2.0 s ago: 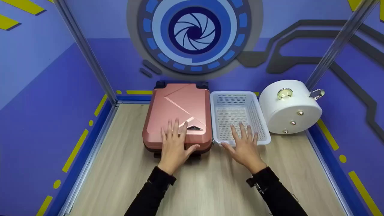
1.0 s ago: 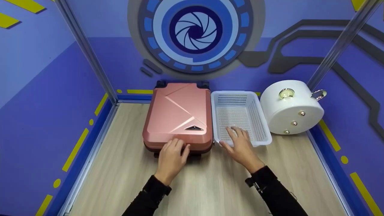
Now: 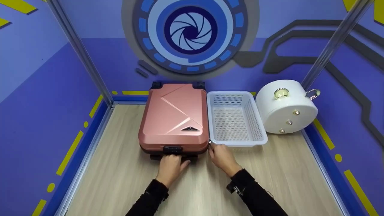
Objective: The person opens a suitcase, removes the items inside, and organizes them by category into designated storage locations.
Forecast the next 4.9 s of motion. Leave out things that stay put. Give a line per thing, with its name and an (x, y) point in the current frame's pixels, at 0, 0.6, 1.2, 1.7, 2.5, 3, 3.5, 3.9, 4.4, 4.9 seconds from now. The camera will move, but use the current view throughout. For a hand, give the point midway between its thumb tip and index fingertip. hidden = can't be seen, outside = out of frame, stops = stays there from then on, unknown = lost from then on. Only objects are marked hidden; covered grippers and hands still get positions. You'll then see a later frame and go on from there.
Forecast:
pink hard-shell suitcase: (175, 119) (175, 119) (169, 124) stops
left hand: (186, 164) (187, 166) (186, 170) (187, 174) (187, 174) (187, 174) (187, 173) (188, 173) stops
right hand: (212, 151) (212, 151) (209, 151) (208, 152) (208, 153) (210, 155) (212, 162) (205, 167) (197, 170) (199, 167)

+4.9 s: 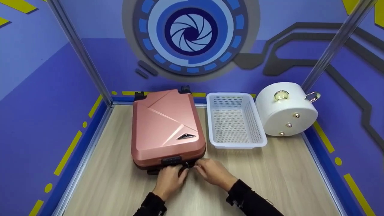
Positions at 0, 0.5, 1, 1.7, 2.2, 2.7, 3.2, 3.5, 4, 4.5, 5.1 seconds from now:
pink hard-shell suitcase: (168, 127) (168, 128) (167, 128) (167, 128) (167, 127) (166, 128) (167, 127) (167, 128) (167, 127) (166, 128) (158, 129)
left hand: (187, 172) (190, 169) (189, 168) (182, 171) (167, 174) (147, 176) (133, 170) (132, 163) (132, 148) (148, 146) (152, 158)
right hand: (198, 169) (197, 145) (190, 145) (191, 144) (191, 144) (192, 144) (192, 144) (193, 144) (195, 143) (196, 142) (197, 136)

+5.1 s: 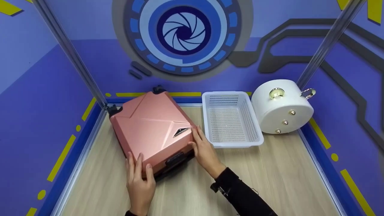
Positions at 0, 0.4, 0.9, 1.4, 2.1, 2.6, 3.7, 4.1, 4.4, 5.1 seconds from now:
pink hard-shell suitcase: (152, 131) (155, 132) (154, 131) (153, 130) (154, 128) (148, 124) (145, 128) stops
left hand: (148, 160) (133, 133) (133, 130) (133, 136) (120, 121) (120, 135) (184, 158) (186, 158) (185, 157) (167, 165)
right hand: (193, 137) (183, 149) (181, 145) (186, 136) (163, 160) (180, 140) (179, 137) stops

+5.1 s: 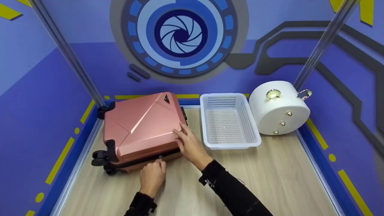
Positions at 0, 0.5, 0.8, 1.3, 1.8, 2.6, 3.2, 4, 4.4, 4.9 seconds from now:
left hand: (164, 166) (134, 172) (121, 176) (112, 175) (85, 161) (118, 151) (131, 157) (120, 139) (120, 146) (110, 135)
right hand: (176, 137) (176, 137) (176, 137) (177, 137) (176, 138) (178, 136) (166, 147) (159, 147) (168, 139) (157, 156)

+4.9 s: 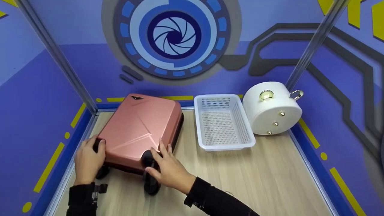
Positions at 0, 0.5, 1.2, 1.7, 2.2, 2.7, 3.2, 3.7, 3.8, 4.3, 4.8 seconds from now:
left hand: (102, 139) (108, 146) (119, 153) stops
right hand: (151, 159) (163, 145) (175, 133) (189, 142) (188, 154) (189, 156) (188, 161) (171, 171) (168, 172) (159, 176) (158, 172)

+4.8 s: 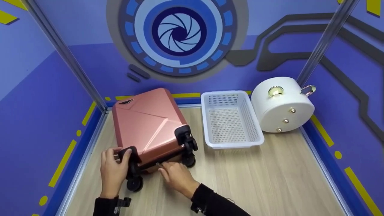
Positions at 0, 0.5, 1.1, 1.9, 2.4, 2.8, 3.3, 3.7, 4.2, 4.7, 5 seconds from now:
left hand: (128, 151) (129, 151) (143, 164) (164, 170) (149, 177) (140, 184) (128, 178) (124, 170) (122, 164) (129, 153) (139, 151)
right hand: (164, 170) (174, 138) stops

